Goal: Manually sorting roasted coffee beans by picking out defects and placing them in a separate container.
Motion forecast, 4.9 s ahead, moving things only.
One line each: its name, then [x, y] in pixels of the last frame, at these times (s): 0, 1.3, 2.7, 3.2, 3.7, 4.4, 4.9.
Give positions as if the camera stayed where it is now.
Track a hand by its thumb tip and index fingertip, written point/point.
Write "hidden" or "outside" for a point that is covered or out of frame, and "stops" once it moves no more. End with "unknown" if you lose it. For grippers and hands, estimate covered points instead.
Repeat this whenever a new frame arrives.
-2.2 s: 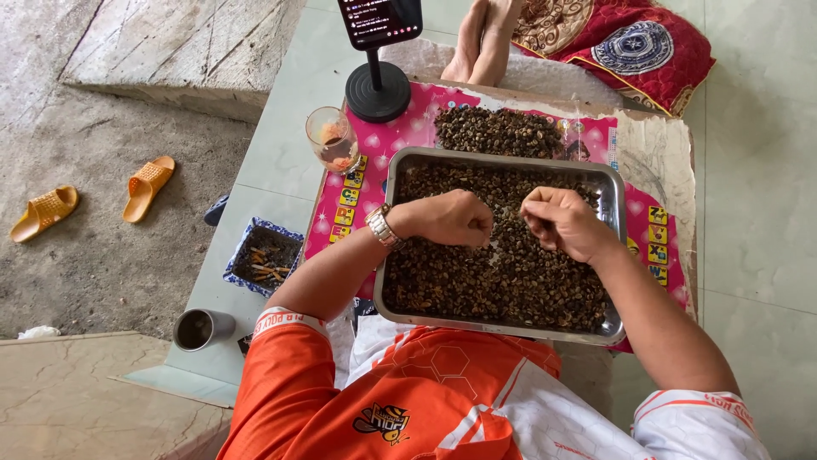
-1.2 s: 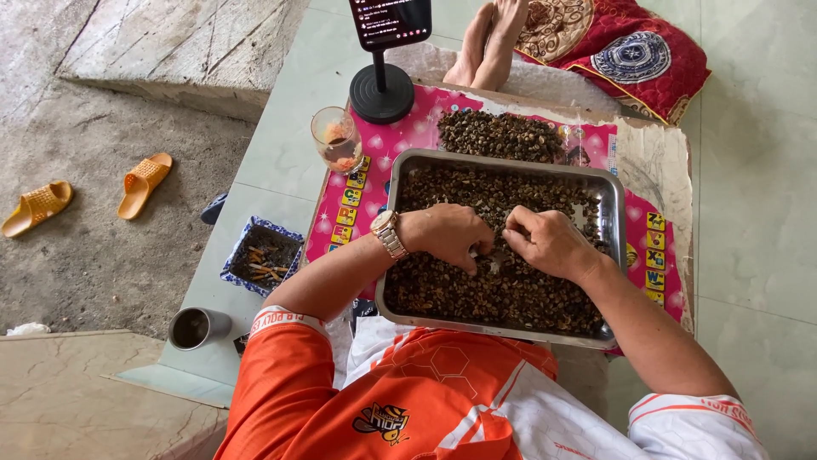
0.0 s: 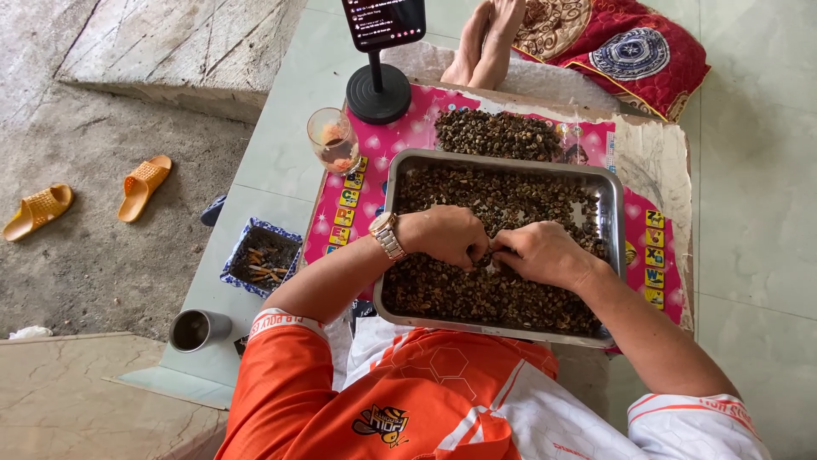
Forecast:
left hand: [470, 270]/[469, 259] [513, 89]/[515, 115] [464, 274]/[484, 253] [453, 195]/[462, 180] [478, 231]/[490, 223] [464, 172]/[471, 182] [469, 229]/[470, 224]
right hand: [500, 256]/[503, 250] [533, 97]/[522, 85] [508, 294]/[496, 242] [517, 220]/[521, 182] [501, 237]/[497, 235] [507, 209]/[504, 213] [501, 238]/[498, 220]

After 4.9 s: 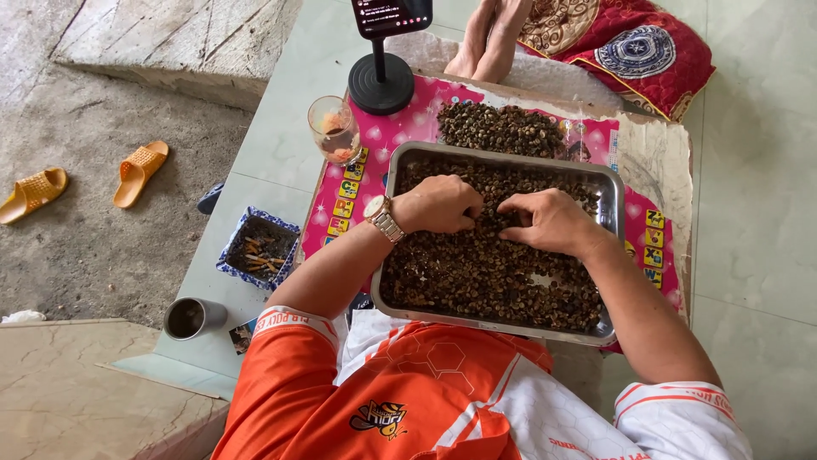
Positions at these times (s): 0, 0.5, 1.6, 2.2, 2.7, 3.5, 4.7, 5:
left hand: [470, 222]/[471, 216] [466, 177]/[474, 182] [476, 196]/[479, 207] [493, 215]/[491, 216] [495, 215]/[492, 222] [489, 225]/[485, 222] [482, 228]/[479, 220] [477, 232]/[470, 231]
right hand: [501, 232]/[499, 214] [526, 198]/[523, 195] [531, 189]/[525, 204] [500, 229]/[502, 229] [537, 224]/[537, 228] [493, 240]/[493, 235] [494, 243]/[495, 226] [493, 243]/[497, 240]

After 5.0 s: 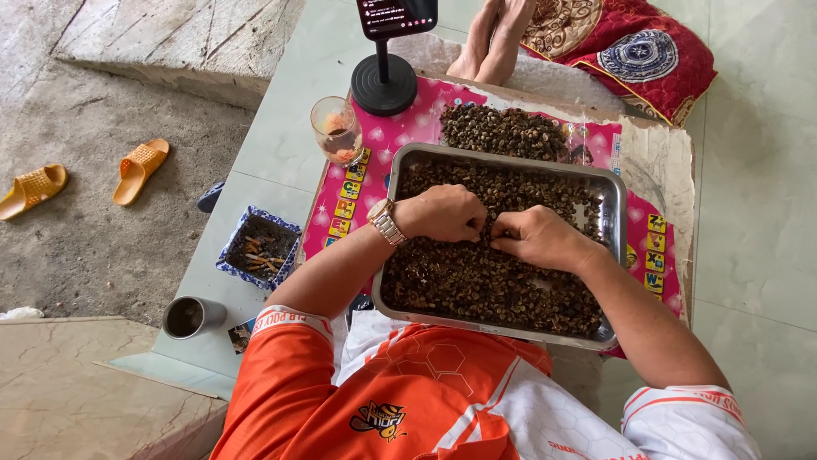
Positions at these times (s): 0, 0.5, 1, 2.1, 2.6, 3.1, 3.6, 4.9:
left hand: [478, 234]/[470, 233] [490, 221]/[487, 229] [479, 251]/[469, 241] [489, 217]/[481, 223] [492, 231]/[488, 234] [497, 228]/[487, 232] [492, 215]/[488, 225] [474, 252]/[471, 242]
right hand: [494, 245]/[497, 241] [526, 221]/[519, 223] [496, 258]/[491, 235] [526, 231]/[518, 242] [506, 224]/[502, 242] [498, 241]/[501, 241] [507, 213]/[503, 214] [488, 252]/[492, 240]

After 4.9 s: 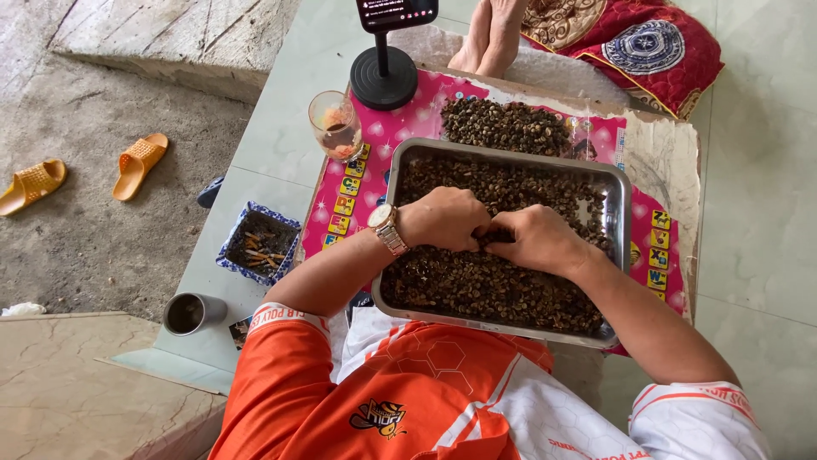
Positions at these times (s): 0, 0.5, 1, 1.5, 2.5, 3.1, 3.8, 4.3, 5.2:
left hand: [475, 247]/[471, 237] [489, 155]/[476, 173] [512, 95]/[490, 126] [478, 240]/[488, 208] [487, 205]/[481, 205] [477, 220]/[482, 204] [472, 243]/[481, 216] [476, 210]/[463, 211] [470, 210]/[458, 211]
right hand: [488, 247]/[492, 235] [540, 157]/[541, 167] [551, 123]/[541, 108] [508, 238]/[513, 204] [514, 204]/[515, 207] [509, 217]/[516, 212] [516, 212]/[520, 211] [519, 211]/[526, 213] [538, 177]/[558, 205]

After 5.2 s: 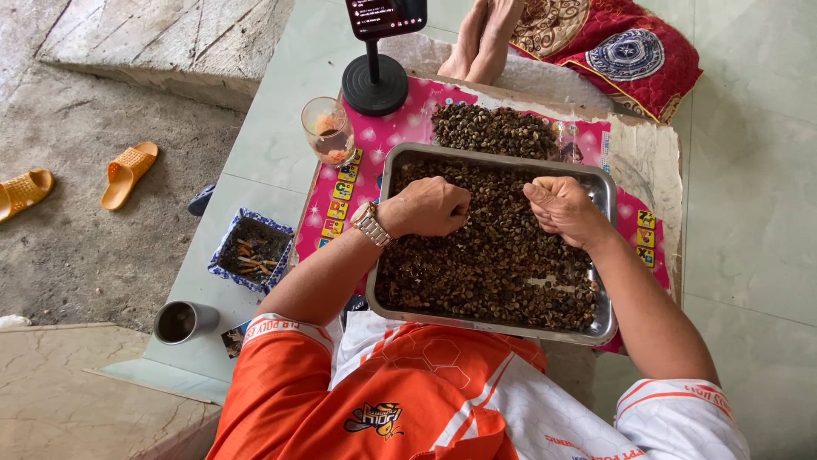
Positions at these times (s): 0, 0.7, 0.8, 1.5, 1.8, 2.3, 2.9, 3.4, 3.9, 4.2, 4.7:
left hand: [461, 215]/[449, 216] [458, 204]/[461, 205] [458, 208]/[462, 210] [480, 211]/[475, 216] [479, 205]/[471, 205] [464, 231]/[457, 228] [472, 224]/[463, 225] [465, 231]/[454, 231] [467, 237]/[455, 235] [478, 205]/[471, 220] [483, 134]/[468, 160]
right hand: [526, 182]/[546, 209] [498, 231]/[502, 224] [497, 233]/[498, 220] [517, 200]/[521, 214] [532, 189]/[534, 194] [498, 234]/[502, 229] [497, 239]/[500, 232] [519, 202]/[524, 209] [508, 216]/[502, 216] [492, 243]/[497, 236] [540, 149]/[534, 161]

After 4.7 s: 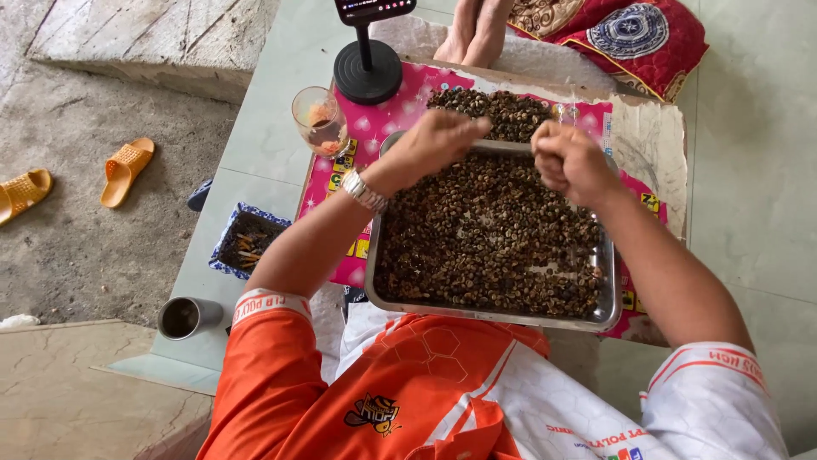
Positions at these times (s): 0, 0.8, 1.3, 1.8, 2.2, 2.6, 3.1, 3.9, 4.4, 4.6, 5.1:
left hand: [481, 124]/[466, 151] [470, 228]/[477, 189] [486, 213]/[486, 211] [463, 181]/[464, 191] [462, 222]/[459, 211] [465, 195]/[457, 203] [457, 211]/[457, 194] [479, 228]/[471, 226] [464, 121]/[455, 144] [483, 48]/[488, 94] [460, 215]/[461, 197]
right hand: [539, 139]/[534, 150] [481, 222]/[496, 181] [492, 223]/[495, 221] [494, 210]/[494, 197] [492, 231]/[490, 212] [487, 224]/[489, 220] [485, 220]/[485, 217] [488, 220]/[489, 218] [496, 199]/[494, 200] [498, 207]/[496, 203] [531, 137]/[534, 138]

